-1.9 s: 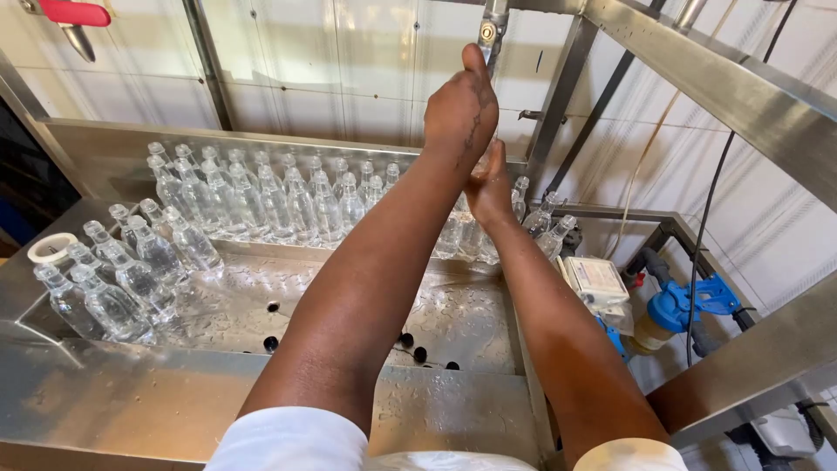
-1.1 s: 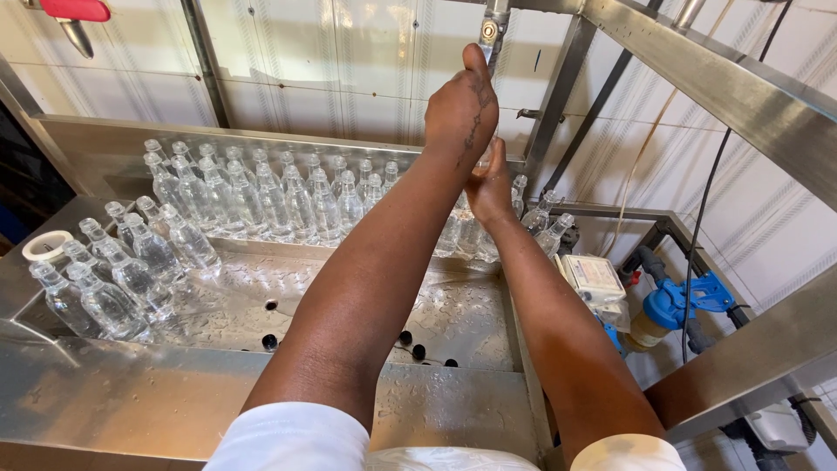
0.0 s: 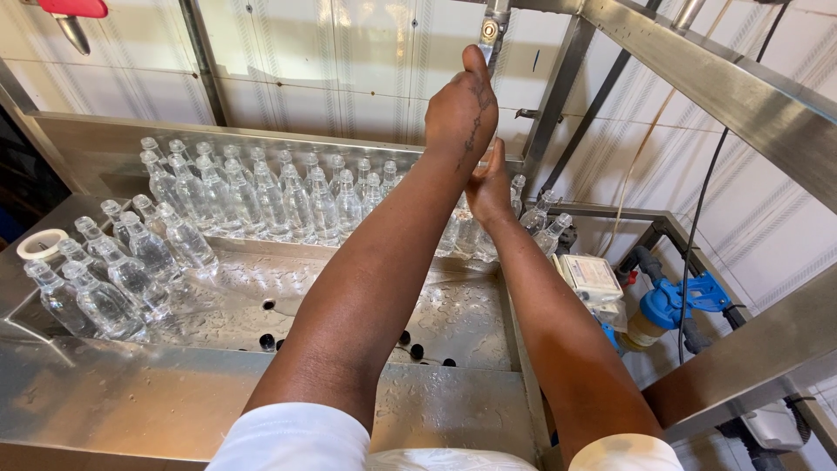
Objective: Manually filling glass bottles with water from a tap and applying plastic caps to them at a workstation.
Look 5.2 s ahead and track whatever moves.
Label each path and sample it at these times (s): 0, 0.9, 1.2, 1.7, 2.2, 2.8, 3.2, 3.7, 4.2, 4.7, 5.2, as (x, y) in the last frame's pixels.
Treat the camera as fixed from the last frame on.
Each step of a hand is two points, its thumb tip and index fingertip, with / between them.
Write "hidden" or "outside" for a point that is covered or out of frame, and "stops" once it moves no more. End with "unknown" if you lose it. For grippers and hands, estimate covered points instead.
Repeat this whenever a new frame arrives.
clear glass bottle: (483, 161) (481, 161) (481, 162) (484, 161) (474, 132) (475, 164) (452, 198) (293, 326) (205, 348) (180, 296) (174, 271)
red tap lever: (484, 56) (483, 55) (485, 56) (486, 56) (475, 43) (487, 29) (435, 29) stops
left hand: (474, 86)/(474, 77) (471, 87)/(473, 79) (472, 88)/(472, 80) (475, 88)/(475, 81) (440, 77)/(448, 59) (434, 60)/(456, 41) (442, 169)/(392, 123) (315, 342)/(282, 326) (223, 369)/(193, 336) (202, 318)/(193, 279) (109, 255)/(126, 268)
right hand: (453, 167)/(490, 127) (452, 167)/(496, 130) (453, 168)/(498, 133) (455, 169)/(500, 135) (445, 159)/(471, 139) (445, 197)/(473, 165) (419, 228)/(447, 198) (437, 402)/(456, 390) (308, 260)/(319, 258) (173, 267)/(176, 272) (238, 248)/(227, 237)

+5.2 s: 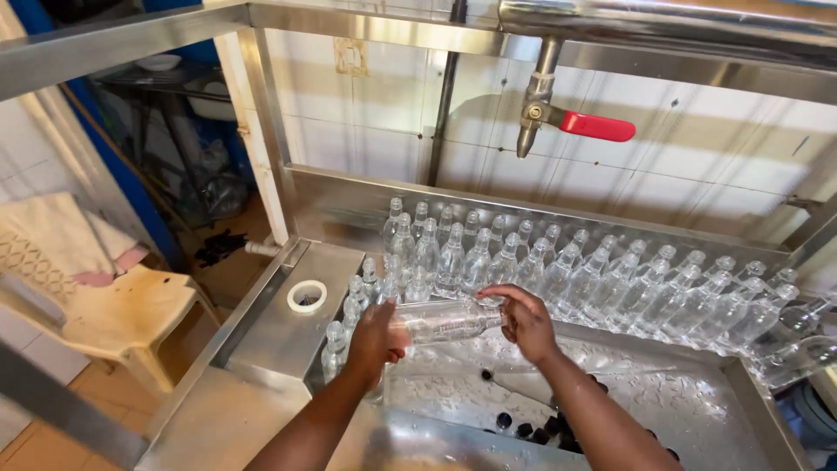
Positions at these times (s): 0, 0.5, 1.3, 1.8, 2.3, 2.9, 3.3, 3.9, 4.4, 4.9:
clear glass bottle: (442, 321) (406, 299) (419, 325) (421, 282) (440, 325) (478, 326) (318, 236) (286, 232) (302, 232) (278, 218)
clear glass bottle: (373, 363) (373, 363) (373, 363) (373, 363) (373, 363) (373, 363) (373, 363) (373, 363) (378, 380) (388, 365)
black plastic cap: hidden hidden (471, 328) (486, 261) (504, 267) (523, 273) (296, 174) (278, 205) (298, 200) (265, 179)
left hand: (390, 300)/(391, 311) (374, 275)/(371, 284) (389, 364)/(405, 339) (389, 292)/(399, 284) (409, 313)/(414, 318) (450, 398)/(459, 360) (360, 294)/(338, 256) (307, 256)/(289, 239) (315, 262)/(288, 242) (351, 262)/(349, 256)
right hand: (507, 305)/(488, 291) (481, 300)/(476, 319) (503, 340)/(505, 361) (545, 286)/(534, 327) (533, 335)/(544, 341) (561, 264)/(514, 286) (490, 435)/(505, 441) (509, 430)/(519, 438) (386, 379)/(396, 379) (417, 356)/(420, 350)

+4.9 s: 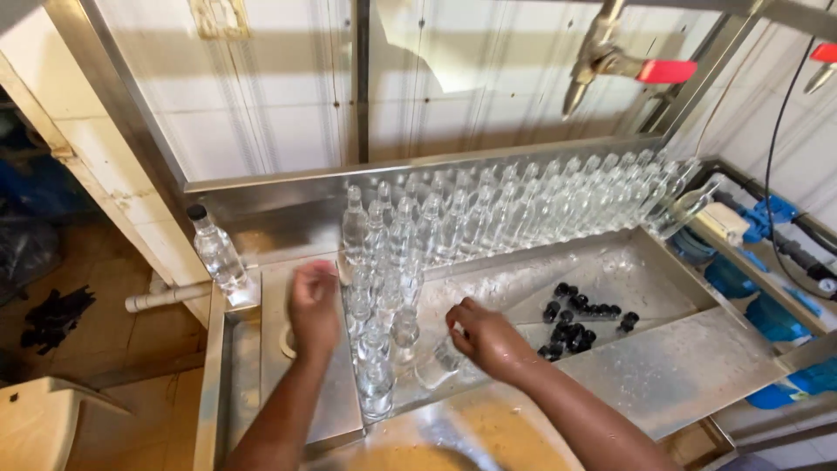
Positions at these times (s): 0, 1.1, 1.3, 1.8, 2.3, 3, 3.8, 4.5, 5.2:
clear glass bottle: (442, 361) (459, 303) (456, 298) (437, 295) (445, 305) (464, 305) (264, 239) (252, 260) (258, 251)
black plastic cap: hidden hidden hidden (529, 269) (522, 280) (522, 287) (237, 203) (236, 217) (245, 213)
left hand: (333, 273)/(324, 266) (396, 289)/(406, 289) (400, 304)/(405, 300) (382, 292)/(390, 285) (399, 315)/(399, 294) (438, 330)/(438, 305) (301, 258)/(254, 250) (245, 285)/(242, 288) (238, 267)/(230, 276)
right hand: (452, 338)/(451, 330) (528, 238)/(495, 237) (530, 222)/(496, 243) (519, 243)/(498, 269) (510, 251)/(512, 283) (513, 271)/(523, 296) (511, 358)/(509, 334) (479, 317)/(490, 323) (377, 390)/(379, 381)

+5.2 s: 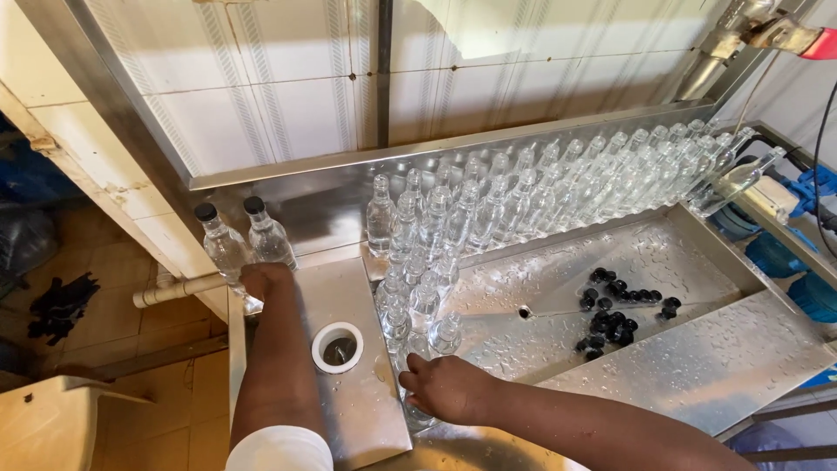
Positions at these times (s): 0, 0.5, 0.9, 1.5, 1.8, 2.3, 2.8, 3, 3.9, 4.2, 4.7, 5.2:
clear glass bottle: (417, 399) (437, 395) (492, 328) (490, 334) (474, 313) (484, 318) (486, 315) (493, 330) (312, 233) (306, 237) (292, 232) (302, 242)
black plastic cap: hidden hidden hidden hidden (584, 306) (589, 295) (556, 301) (556, 306) (314, 210) (301, 206) (277, 198) (290, 205)
left hand: (250, 262)/(242, 270) (322, 281)/(318, 284) (411, 308)/(437, 300) (413, 297)/(409, 297) (399, 283)/(402, 287) (411, 297)/(408, 293) (446, 310)/(421, 286) (475, 365)/(452, 342) (327, 234)/(291, 220) (322, 248)/(285, 241) (292, 251)/(253, 242) (330, 269)/(281, 268)
right hand: (413, 396)/(415, 385) (455, 369)/(446, 371) (556, 255)/(531, 258) (561, 271)/(554, 278) (557, 255)/(519, 261) (563, 241)/(571, 282) (540, 261)/(537, 287) (532, 269)/(556, 290) (494, 257)/(499, 232) (548, 286)/(556, 279) (566, 332)/(573, 326) (499, 303)/(503, 304)

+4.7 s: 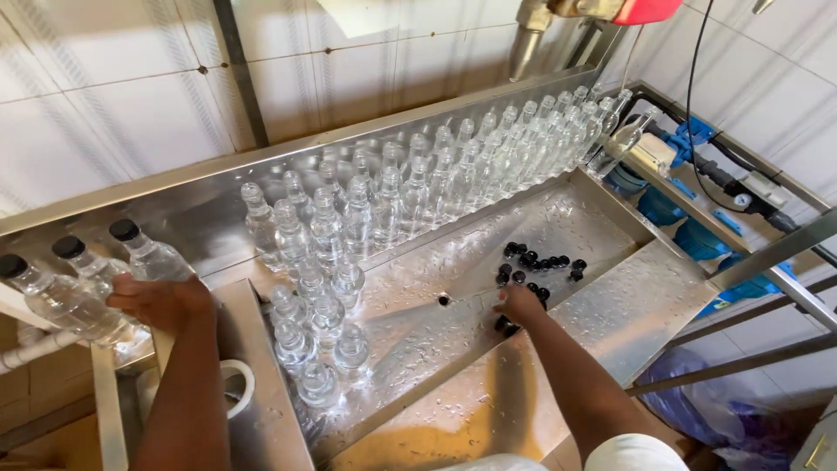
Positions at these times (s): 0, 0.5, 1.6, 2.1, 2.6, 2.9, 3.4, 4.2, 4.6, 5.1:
clear glass bottle: (351, 352) (351, 352) (389, 337) (416, 327) (388, 328) (404, 352) (433, 393) (217, 247) (203, 256) (192, 250)
black plastic cap: hidden (435, 302) (449, 307) (459, 307) (471, 307) (498, 312) (486, 356) (184, 229) (186, 234) (161, 219)
left hand: (182, 279)/(125, 279) (225, 294)/(163, 304) (311, 310)/(313, 305) (369, 319)/(359, 319) (323, 309)/(323, 308) (341, 329)/(346, 334) (417, 459)/(424, 433) (242, 245)/(211, 214) (235, 248)/(198, 235) (206, 260)/(138, 246)
right hand: (494, 308)/(500, 301) (424, 293)/(430, 292) (429, 286)/(421, 283) (478, 231)/(452, 257) (464, 273)/(451, 278) (494, 275)/(480, 289) (465, 313)/(469, 343) (491, 302)/(492, 293) (502, 304)/(505, 305) (337, 347)/(335, 329)

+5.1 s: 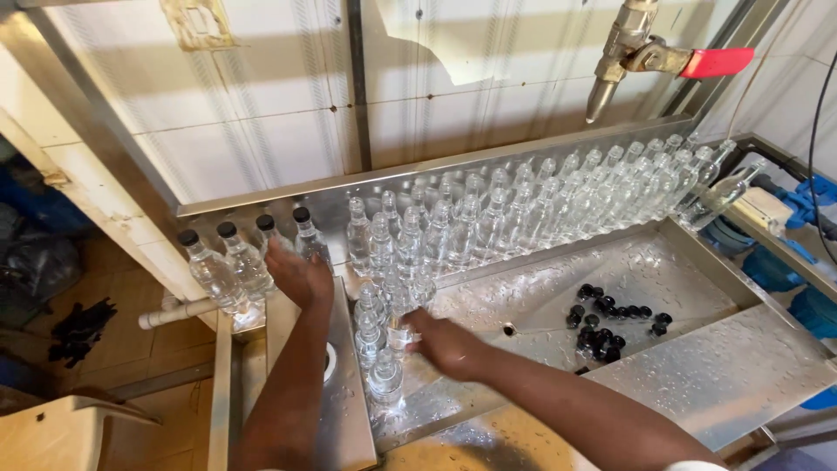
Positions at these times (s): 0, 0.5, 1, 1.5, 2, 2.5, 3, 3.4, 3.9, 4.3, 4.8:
clear glass bottle: (385, 377) (387, 389) (447, 355) (458, 359) (466, 350) (492, 340) (324, 348) (165, 390) (247, 321) (232, 295) (228, 284)
black plastic cap: hidden hidden (527, 299) (533, 298) (540, 298) (547, 298) (233, 292) (75, 399) (243, 301) (216, 262) (217, 257)
left hand: (315, 257)/(271, 238) (314, 327)/(290, 322) (388, 328)/(407, 332) (392, 329)/(400, 341) (400, 328)/(404, 334) (448, 370)/(439, 342) (368, 392)/(339, 351) (209, 373)/(187, 361) (273, 329)/(254, 329) (267, 312)/(232, 310) (268, 302)/(224, 295)
right hand: (413, 349)/(412, 333) (391, 365)/(392, 359) (514, 295)/(505, 296) (525, 314)/(510, 317) (547, 301)/(540, 319) (535, 270)/(550, 309) (576, 351)/(575, 346) (590, 352)/(592, 344) (516, 320)/(525, 318) (433, 324)/(437, 317) (373, 315)/(379, 307)

